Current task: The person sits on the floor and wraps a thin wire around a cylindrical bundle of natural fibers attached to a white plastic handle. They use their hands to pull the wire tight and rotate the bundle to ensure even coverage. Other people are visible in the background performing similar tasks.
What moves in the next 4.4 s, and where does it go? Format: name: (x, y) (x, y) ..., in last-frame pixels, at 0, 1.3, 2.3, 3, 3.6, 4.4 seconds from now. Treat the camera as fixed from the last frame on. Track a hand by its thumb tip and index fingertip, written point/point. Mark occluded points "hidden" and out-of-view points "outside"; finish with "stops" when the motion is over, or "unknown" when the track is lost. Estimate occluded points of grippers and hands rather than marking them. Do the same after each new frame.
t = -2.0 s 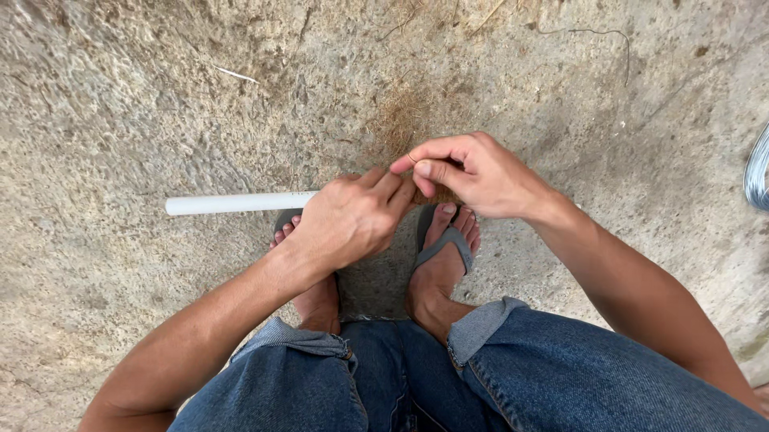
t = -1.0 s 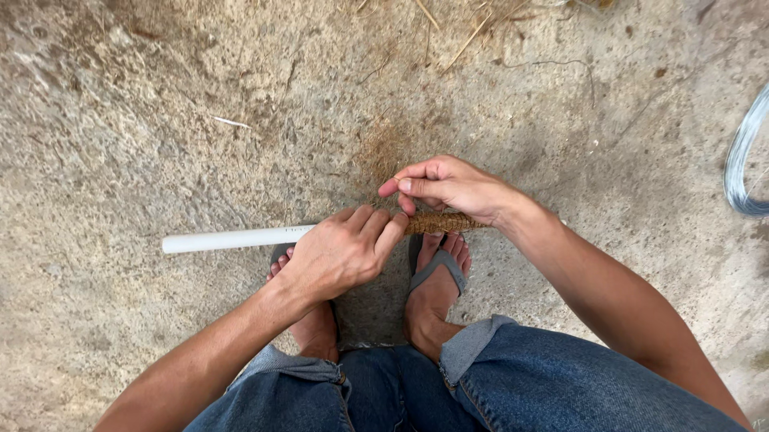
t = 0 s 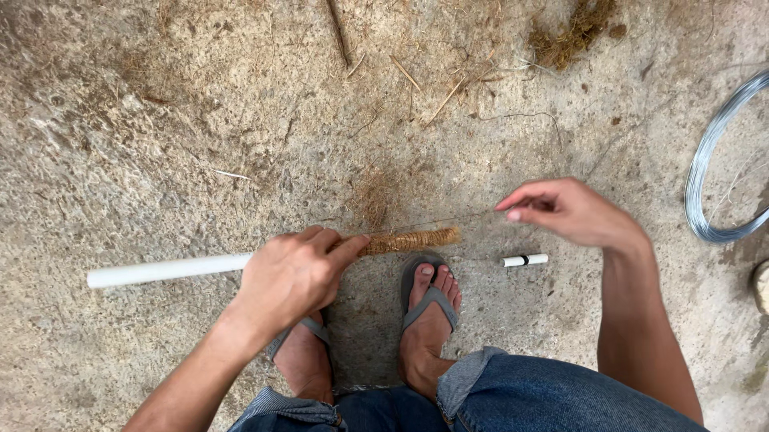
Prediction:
white pipe wrapped in brown fiber: (282, 258) (345, 273) outside outside outside outside
thin dark wrapping wire: (433, 222) (463, 229) hidden outside hidden hidden
left hand: (328, 253)/(361, 237) (361, 290)/(383, 263) outside outside outside outside
right hand: (509, 219)/(498, 215) (401, 247)/(369, 254) (568, 423)/(556, 428) outside (548, 349)/(546, 323) outside

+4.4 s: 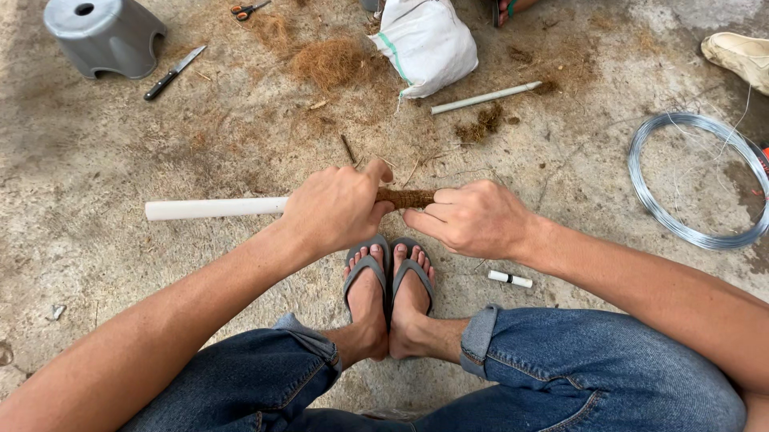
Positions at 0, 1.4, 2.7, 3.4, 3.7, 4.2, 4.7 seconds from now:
white pipe wrapped in brown fiber: (336, 203) (365, 206) (389, 213) (392, 166) (343, 120) (362, 70) (372, 77)
thin dark wrapping wire: hidden hidden hidden hidden (389, 155) (396, 114) (380, 139)
left hand: (387, 203)/(380, 180) (392, 227)/(403, 216) (405, 224)/(415, 210) (395, 167)/(401, 157) (340, 106)/(345, 99) (351, 42)/(360, 38) (358, 51)/(368, 44)
right hand: (424, 219)/(412, 216) (433, 205)/(421, 199) (455, 165)/(460, 202) (447, 138)/(413, 139) (410, 183)/(431, 95) (355, 306)/(284, 262) (363, 291)/(277, 268)

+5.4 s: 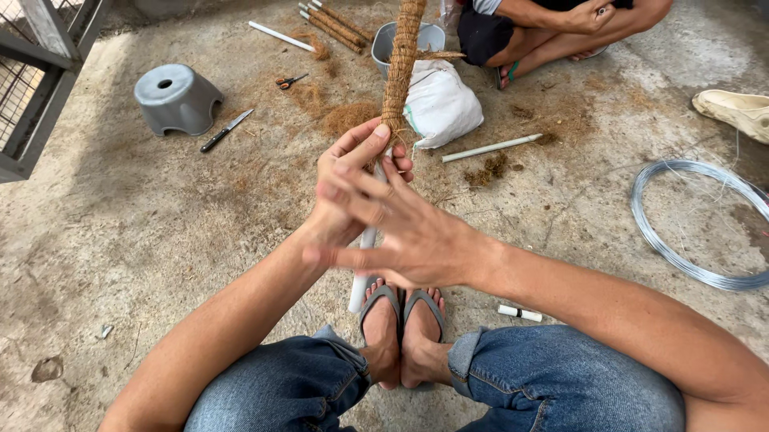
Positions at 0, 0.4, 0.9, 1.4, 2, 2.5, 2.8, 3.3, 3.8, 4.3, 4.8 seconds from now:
white pipe wrapped in brown fiber: (388, 142) (408, 145) (428, 176) (426, 186) (411, 183) (421, 234) (422, 243) (419, 249) (428, 255) (413, 253) (418, 256)
thin dark wrapping wire: hidden hidden hidden hidden hidden hidden (445, 221) (454, 227) (462, 232) stops
left hand: (379, 130)/(385, 125) (393, 145)/(407, 136) (418, 175)/(427, 166) (420, 183)/(428, 175) (407, 183)/(415, 169) (419, 236)/(432, 226) (415, 245)/(428, 233) (421, 252)/(431, 243) (440, 271)/(448, 256) (440, 274)/(445, 259) (440, 277)/(437, 263)
right hand: (361, 275)/(312, 262) (394, 184)/(349, 170) (410, 204)/(407, 119) (410, 213)/(409, 123) (473, 155)/(483, 120) (482, 217)/(466, 233) (505, 146)/(506, 197) (490, 155)/(465, 167) (464, 166)/(447, 177) (466, 158)/(448, 168) (470, 149)/(453, 158)

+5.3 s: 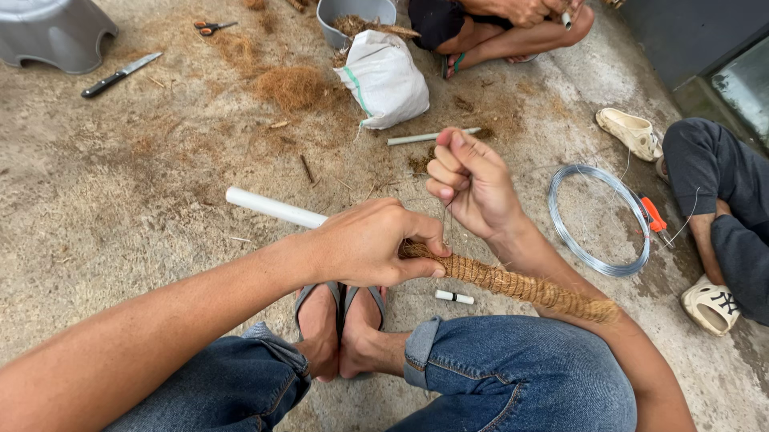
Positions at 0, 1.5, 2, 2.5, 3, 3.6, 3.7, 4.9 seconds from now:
white pipe wrapped in brown fiber: (415, 251) (342, 170) (350, 168) (387, 233) (398, 209) (334, 169) (332, 169) (317, 229)
thin dark wrapping wire: (443, 226) (376, 199) (377, 203) (426, 203) (403, 202) (375, 202) (375, 203) (399, 218)
left hand: (434, 276)/(430, 262) (377, 168)/(367, 154) (378, 161)/(368, 150) (404, 249)/(404, 235) (413, 219)/(410, 210) (377, 173)/(368, 156) (379, 180)/(366, 165) (352, 257)/(347, 245)
right hand: (461, 135)/(443, 144) (404, 219)/(383, 219) (400, 232)/(379, 234) (426, 198)/(415, 186) (407, 218)/(399, 208) (393, 250)/(381, 238) (395, 240)/(381, 232) (432, 195)/(424, 199)

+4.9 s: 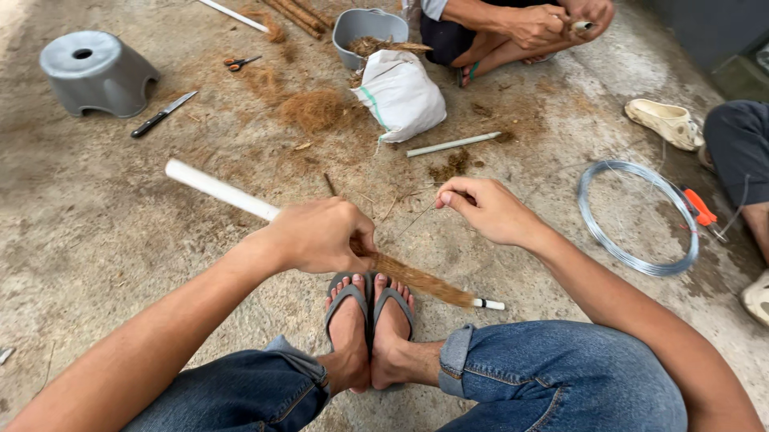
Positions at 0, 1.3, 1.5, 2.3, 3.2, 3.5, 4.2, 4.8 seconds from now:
white pipe wrapped in brown fiber: (330, 240) (436, 250) (424, 216) (400, 183) (422, 271) (386, 275) (357, 266) (368, 254)
thin dark wrapping wire: (412, 223) hidden hidden hidden (448, 231) (438, 249) (410, 271) (431, 236)
left hand: (365, 264)/(360, 254) (441, 259)/(431, 249) (429, 214)/(417, 210) (391, 165)/(387, 181) (433, 268)/(423, 268) (408, 276)/(396, 278) (390, 273)/(379, 273) (400, 280)/(390, 269)
right hand: (442, 199)/(436, 203) (417, 183)/(460, 200) (420, 176)/(428, 207) (498, 130)/(470, 152) (475, 153)/(454, 157) (475, 185)/(456, 199) (447, 250)/(429, 264) (458, 159)/(440, 168)

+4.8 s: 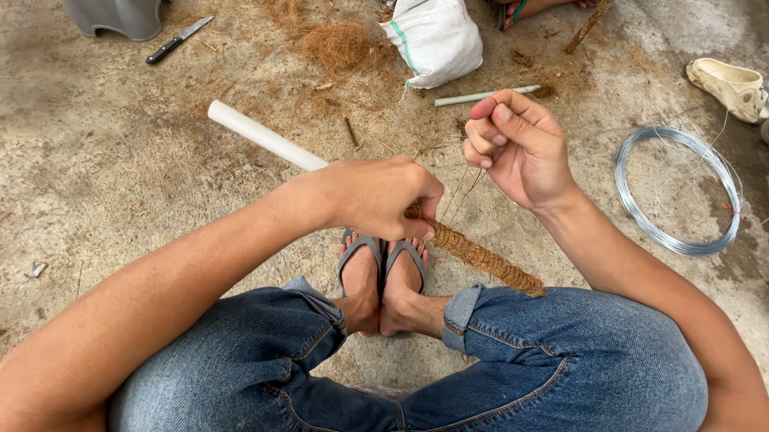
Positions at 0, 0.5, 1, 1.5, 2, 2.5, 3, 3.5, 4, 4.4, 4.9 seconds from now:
white pipe wrapped in brown fiber: (390, 206) (449, 189) (444, 161) (435, 145) (435, 136) (433, 132) (445, 140) (446, 154) (455, 153) (457, 149) (462, 136)
thin dark wrapping wire: (460, 192) (462, 173) (455, 208) (457, 199) (459, 190) (462, 178) (489, 197) stops
left hand: (422, 237)/(412, 224) (456, 198)/(448, 184) (439, 163)/(447, 157) (434, 142)/(436, 146) (432, 130)/(445, 124) (428, 122)/(435, 126) (439, 130)/(448, 136) (443, 150)/(443, 144) (419, 108)/(436, 112) (430, 152)/(438, 140) (433, 112)/(423, 108)
right hand: (502, 106)/(480, 116) (499, 96)/(480, 102) (472, 122)/(457, 130) (446, 172)/(436, 108) (454, 150)/(447, 111) (549, 84)/(532, 124) (545, 76)/(521, 114) (455, 156)/(448, 141) (468, 146)/(462, 137) (459, 154)/(461, 138) (461, 146)/(468, 130)

